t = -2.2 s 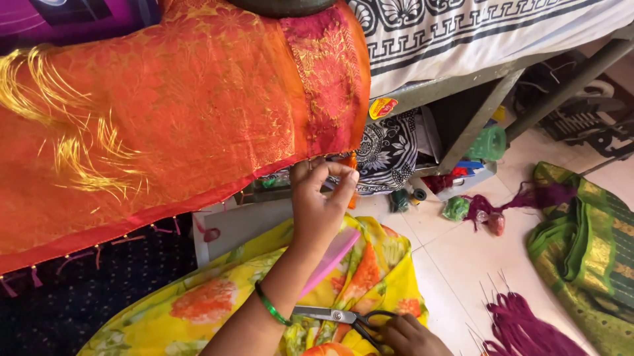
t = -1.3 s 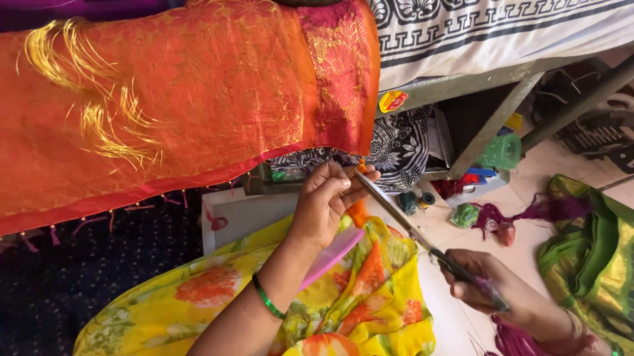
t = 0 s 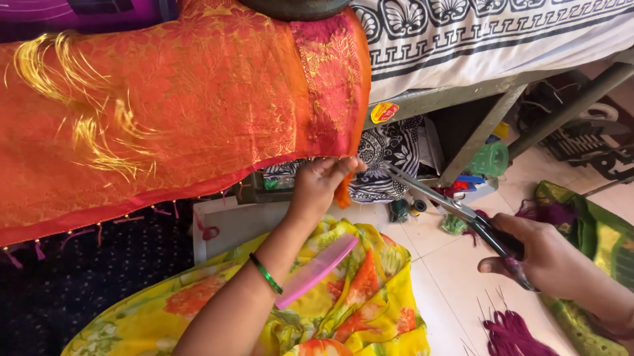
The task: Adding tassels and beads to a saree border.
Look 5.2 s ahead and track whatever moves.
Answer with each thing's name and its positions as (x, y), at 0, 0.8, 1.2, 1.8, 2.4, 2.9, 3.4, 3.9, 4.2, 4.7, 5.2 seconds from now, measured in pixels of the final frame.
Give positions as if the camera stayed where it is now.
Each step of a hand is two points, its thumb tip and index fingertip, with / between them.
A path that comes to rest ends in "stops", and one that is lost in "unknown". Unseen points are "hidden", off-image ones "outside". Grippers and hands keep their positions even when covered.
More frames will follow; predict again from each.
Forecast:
black-handled metal scissors: (466, 214) (402, 181) (398, 186) (366, 337) (359, 318) stops
pink plastic comb: (317, 270) (317, 270) (317, 270) (317, 270) (317, 270) (317, 270) (317, 270) (317, 270) (317, 270) (317, 270) (296, 299)
orange thread bundle on a needle: (344, 192) (343, 195) (343, 210) (321, 262) (289, 277) (270, 250) (275, 242) (281, 230) (286, 221) (306, 251) (324, 249)
left hand: (354, 164)/(359, 162) (345, 180)/(352, 177) (346, 182)/(353, 183) (321, 277)/(327, 285) (261, 282)/(271, 282) (232, 242)/(241, 240) (224, 225)/(219, 224) (284, 250)/(280, 237) (249, 258)/(245, 258) (300, 256)/(304, 248) (318, 243)/(318, 233)
right hand: (474, 269)/(485, 237) (419, 233)/(440, 200) (410, 236)/(429, 209) outside/(400, 344) (324, 258)/(317, 258) (321, 252)/(312, 250) (307, 203)/(303, 200) (275, 234)/(271, 224) (350, 197)/(363, 186) (317, 254)/(319, 226) (308, 320)/(300, 288)

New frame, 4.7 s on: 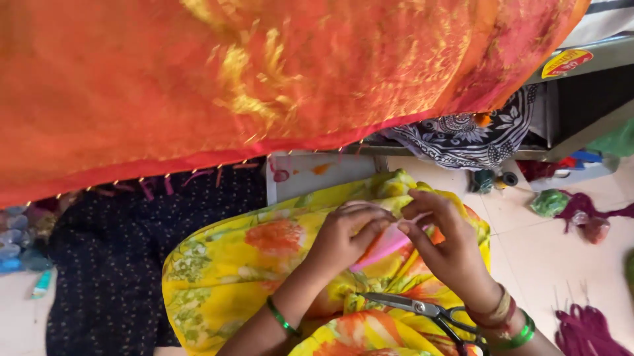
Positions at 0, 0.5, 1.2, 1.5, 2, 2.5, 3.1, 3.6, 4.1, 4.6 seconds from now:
pink plastic comb: (382, 247) (367, 273) (473, 235) (522, 243) (485, 217) (481, 241) (474, 249) (488, 212) (462, 256) (450, 228)
orange thread bundle on a needle: (392, 222) (412, 223) (438, 226) (470, 225) (441, 232) (431, 237) (435, 230) (436, 235) (434, 234) (428, 236)
left hand: (384, 225)/(389, 217) (398, 213)/(398, 203) (447, 209)/(454, 208) (439, 219)/(443, 222) (418, 239)/(420, 246) (408, 243)/(409, 250) (404, 248)/(404, 256) (403, 249)/(403, 256) (401, 247)/(401, 253) (398, 247)/(399, 253)
right hand: (404, 227)/(414, 197) (368, 287)/(366, 254) (447, 248)/(436, 238) (502, 247)/(494, 236) (476, 234)/(480, 223) (481, 238)/(481, 229) (471, 239)/(471, 230) (479, 230)/(484, 224) (459, 249)/(457, 236) (463, 251)/(458, 235)

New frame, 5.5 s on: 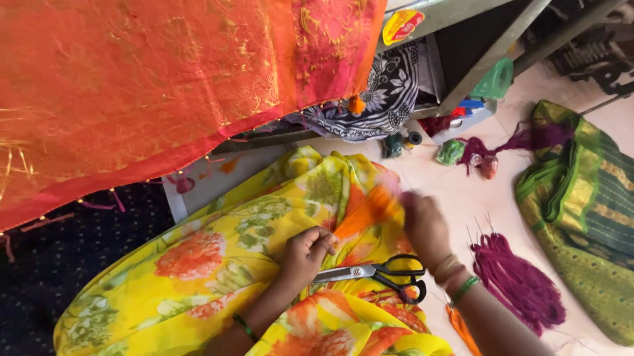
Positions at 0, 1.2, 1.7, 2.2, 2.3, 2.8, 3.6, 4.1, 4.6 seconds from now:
pink plastic comb: (392, 186) (390, 190) (378, 230) (384, 190) (386, 195) (358, 277) stops
orange thread bundle on a needle: (365, 213) (356, 218) (351, 217) (275, 224) (234, 236) (285, 224) (461, 191) (475, 197) (450, 192)
orange and gold silk saree: (168, 87) (168, 87) (168, 87) (168, 87) (168, 87) (168, 87) (168, 87) (136, 85) (133, 91)
left hand: (331, 239)/(333, 242) (324, 241)/(325, 246) (320, 241)/(322, 244) (224, 235)/(233, 233) (188, 236)/(197, 231) (287, 251)/(292, 238) (318, 179)/(305, 154) (337, 121)/(333, 103) (331, 129)/(333, 130)
right hand: (405, 205)/(406, 198) (400, 215)/(400, 203) (378, 235)/(370, 215) (393, 212)/(396, 198) (393, 218)/(394, 202) (311, 256)/(299, 243) (541, 144)/(536, 145) (500, 163)/(496, 157) (474, 171)/(470, 161)

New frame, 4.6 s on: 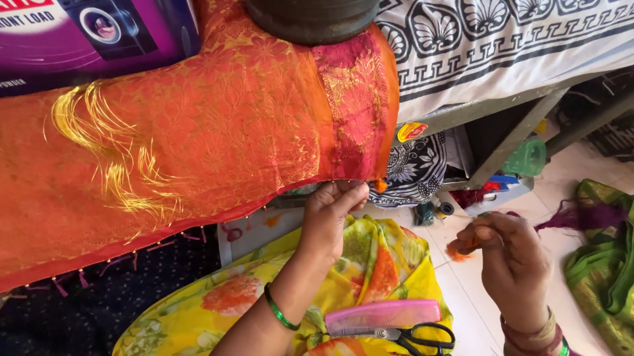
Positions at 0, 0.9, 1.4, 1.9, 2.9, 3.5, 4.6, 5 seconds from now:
orange thread bundle on a needle: (463, 248) (401, 215) (398, 215) (394, 216) (405, 219) (377, 239) (417, 173) (479, 143)
left hand: (361, 188)/(363, 189) (383, 224)/(380, 215) (385, 225)/(384, 218) (385, 226)/(383, 217) (385, 211)/(388, 186) (395, 208)/(404, 193) (383, 201)/(390, 195) (381, 208)/(387, 202)
right hand: (483, 232)/(479, 223) (412, 216)/(398, 202) (412, 213)/(401, 202) (410, 212)/(400, 204) (424, 208)/(411, 206) (416, 202)/(415, 199) (488, 128)/(506, 128) (600, 95)/(576, 88)

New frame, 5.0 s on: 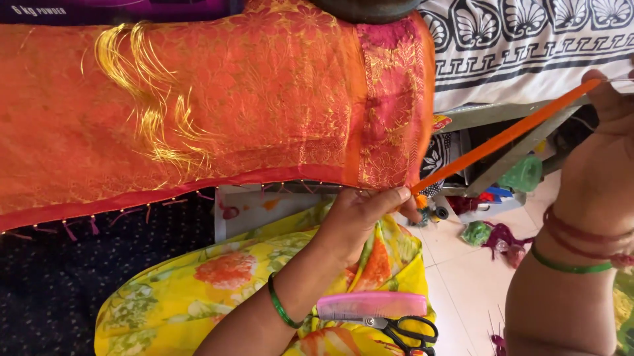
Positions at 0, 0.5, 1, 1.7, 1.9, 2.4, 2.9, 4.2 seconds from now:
pink plastic comb: (371, 305) (371, 305) (371, 305) (371, 305) (371, 305) (362, 303) (464, 197) (358, 308)
orange thread bundle on a needle: (500, 140) (484, 154) (441, 236) (394, 203) (387, 232) (367, 207) hidden (384, 202)
orange and gold silk saree: (228, 111) (227, 109) (229, 112) (227, 116) (226, 117) (240, 117) (224, 108) (228, 108)
left hand: (403, 193)/(408, 187) (388, 206)/(393, 205) (391, 207)/(395, 209) (384, 208)/(390, 202) (389, 195)/(397, 191) (385, 181)/(394, 188) (384, 182)/(393, 187) (386, 193)/(393, 198)
right hand: (632, 102)/(608, 94) (633, 131)/(594, 122) (542, 253)/(523, 260) (407, 190)/(392, 196) (399, 207)/(384, 213) (376, 304)/(368, 283) (439, 216)/(417, 196) (382, 307)/(363, 289)

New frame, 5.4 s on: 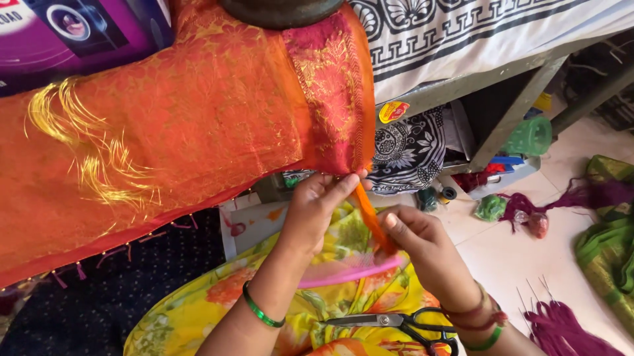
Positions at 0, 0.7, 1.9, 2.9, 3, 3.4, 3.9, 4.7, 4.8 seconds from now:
orange thread bundle on a needle: (371, 218) (358, 219) (361, 214) (378, 201) (367, 201) (364, 208) (361, 204) (356, 195) (363, 198)
orange and gold silk saree: (198, 133) (196, 139) (189, 136) (178, 140) (177, 141) (169, 151) (171, 150) (189, 139) (191, 141)
left hand: (354, 179)/(363, 175) (355, 194)/(365, 198) (362, 195)/(366, 193) (370, 184)/(376, 181) (369, 183)/(375, 178) (371, 185)/(374, 180) (367, 188)/(369, 187) (347, 183)/(357, 182) (353, 184)/(362, 182)
right hand: (391, 218)/(377, 228) (357, 260)/(357, 254) (380, 181)/(371, 181) (383, 194)/(383, 190) (373, 178)/(373, 170) (183, 127)/(155, 124) (256, 176)/(231, 176) (551, 192)/(547, 200) (551, 185)/(548, 191)

